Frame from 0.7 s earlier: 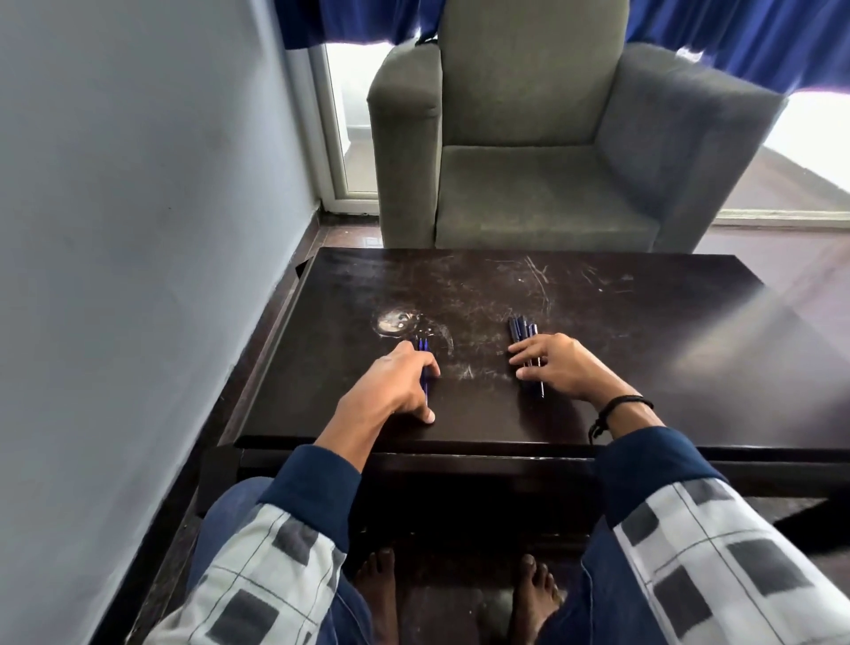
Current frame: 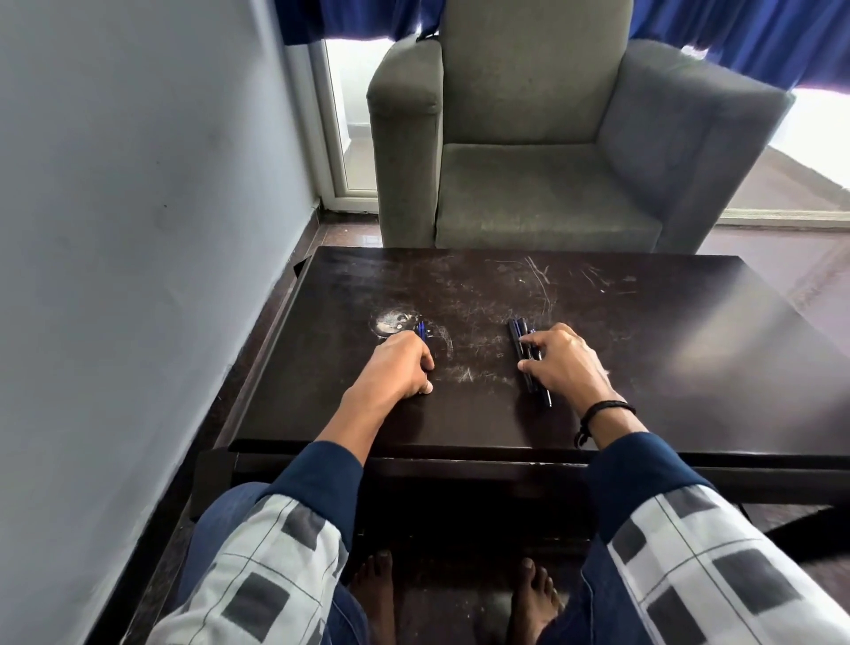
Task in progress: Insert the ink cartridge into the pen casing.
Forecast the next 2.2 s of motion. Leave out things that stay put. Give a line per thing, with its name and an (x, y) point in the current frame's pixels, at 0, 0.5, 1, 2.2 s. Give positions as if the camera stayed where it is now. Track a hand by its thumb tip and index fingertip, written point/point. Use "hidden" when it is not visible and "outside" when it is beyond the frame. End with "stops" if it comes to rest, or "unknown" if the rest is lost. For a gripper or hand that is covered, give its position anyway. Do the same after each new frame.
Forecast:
right hand: (521, 362)/(523, 337) (531, 339)/(531, 323) (528, 339)/(531, 325) (545, 334)/(551, 337)

